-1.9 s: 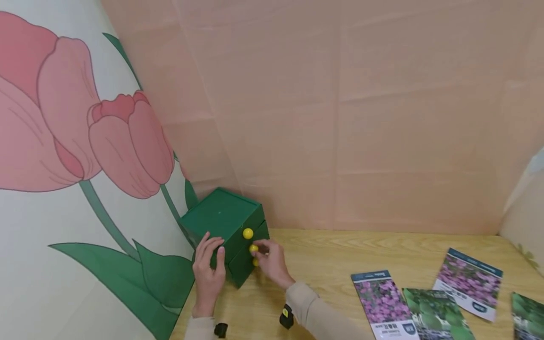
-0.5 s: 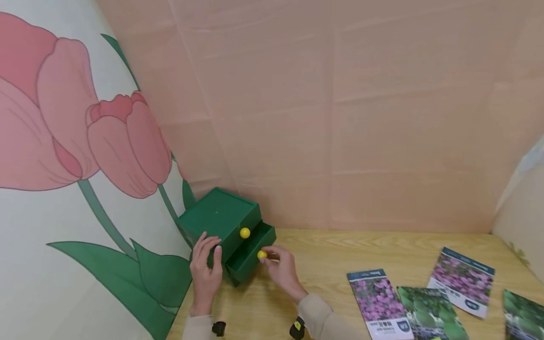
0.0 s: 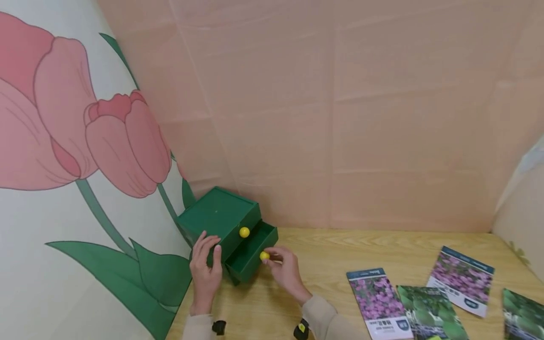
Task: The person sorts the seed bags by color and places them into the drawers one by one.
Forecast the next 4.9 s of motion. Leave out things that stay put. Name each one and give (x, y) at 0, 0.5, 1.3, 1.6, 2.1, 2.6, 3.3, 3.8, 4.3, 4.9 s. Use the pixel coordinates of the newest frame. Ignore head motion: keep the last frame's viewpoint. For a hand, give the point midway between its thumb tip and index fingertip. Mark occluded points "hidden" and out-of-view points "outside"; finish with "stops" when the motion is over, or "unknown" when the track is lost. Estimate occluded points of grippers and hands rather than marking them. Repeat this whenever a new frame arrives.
green drawer with yellow knob: (252, 251) (254, 252) (254, 252) (255, 253) (256, 254) (258, 255) (260, 256) stops
right hand: (273, 256) (275, 257) (277, 259) (279, 260) (283, 263) (287, 266) (291, 268) (295, 270) (296, 274) (297, 274)

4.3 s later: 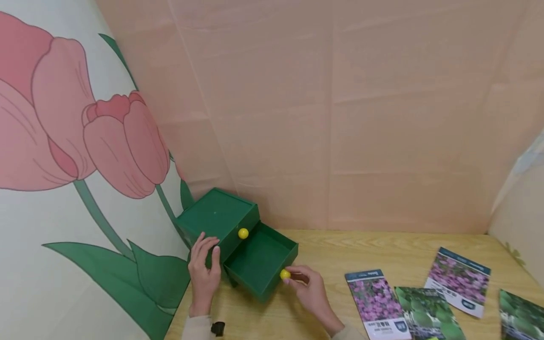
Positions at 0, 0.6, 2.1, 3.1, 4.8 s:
left hand: (228, 245) (229, 246) (266, 276) (356, 320) unknown
right hand: (295, 275) (296, 276) (356, 268) (379, 267) (382, 276)

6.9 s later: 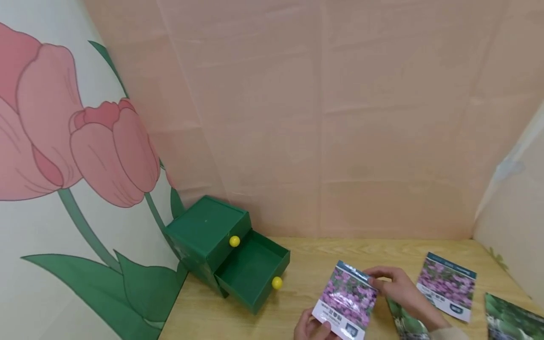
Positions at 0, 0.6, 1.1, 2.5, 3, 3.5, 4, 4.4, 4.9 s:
purple flower seed packet: (346, 301) (344, 300) (341, 298) (319, 288) (309, 284) (300, 280) (293, 276) (288, 274) (281, 271)
left hand: (339, 314) (337, 318) (333, 312) (311, 306) (301, 304) (295, 304) (286, 301) (280, 299) (275, 297)
right hand: (376, 276) (377, 275) (376, 273) (356, 265) (346, 258) (337, 254) (331, 253) (327, 252) (320, 249)

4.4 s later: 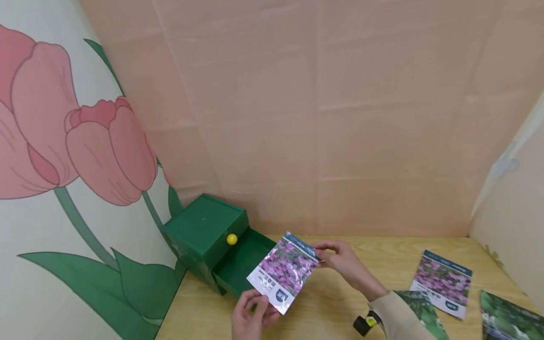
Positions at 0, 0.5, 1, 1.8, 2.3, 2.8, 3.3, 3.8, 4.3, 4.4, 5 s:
purple flower seed packet: (284, 272) (278, 269) (271, 266) (263, 263) (258, 261) (253, 259) (249, 258) stops
left hand: (277, 297) (272, 295) (266, 292) (258, 287) (253, 285) (247, 282) (244, 281) (242, 281) stops
right hand: (323, 250) (317, 247) (311, 245) (303, 242) (297, 240) (290, 240) (286, 240) (284, 241) stops

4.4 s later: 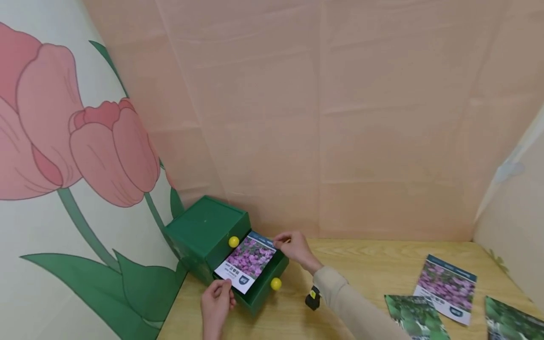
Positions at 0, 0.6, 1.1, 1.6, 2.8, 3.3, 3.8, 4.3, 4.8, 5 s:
left hand: (241, 284) (241, 281) (237, 280) (235, 280) (238, 280) (243, 279) (258, 279) (275, 279) (308, 290) (314, 290)
right hand: (283, 244) (283, 243) (280, 243) (279, 243) (282, 243) (290, 242) (310, 245) (337, 245) (369, 246) (377, 248)

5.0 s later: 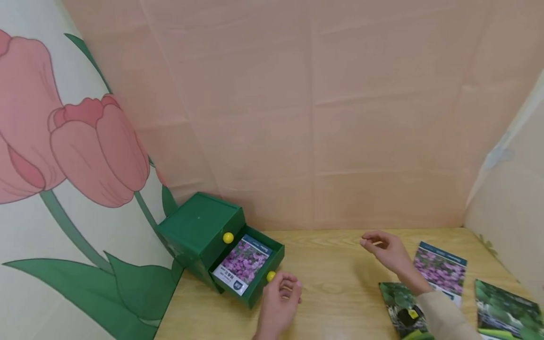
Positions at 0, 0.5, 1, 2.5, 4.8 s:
left hand: (311, 283) (330, 282) (349, 285) (399, 310) unknown
right hand: (372, 239) (394, 242) (414, 244) (452, 251) (476, 260)

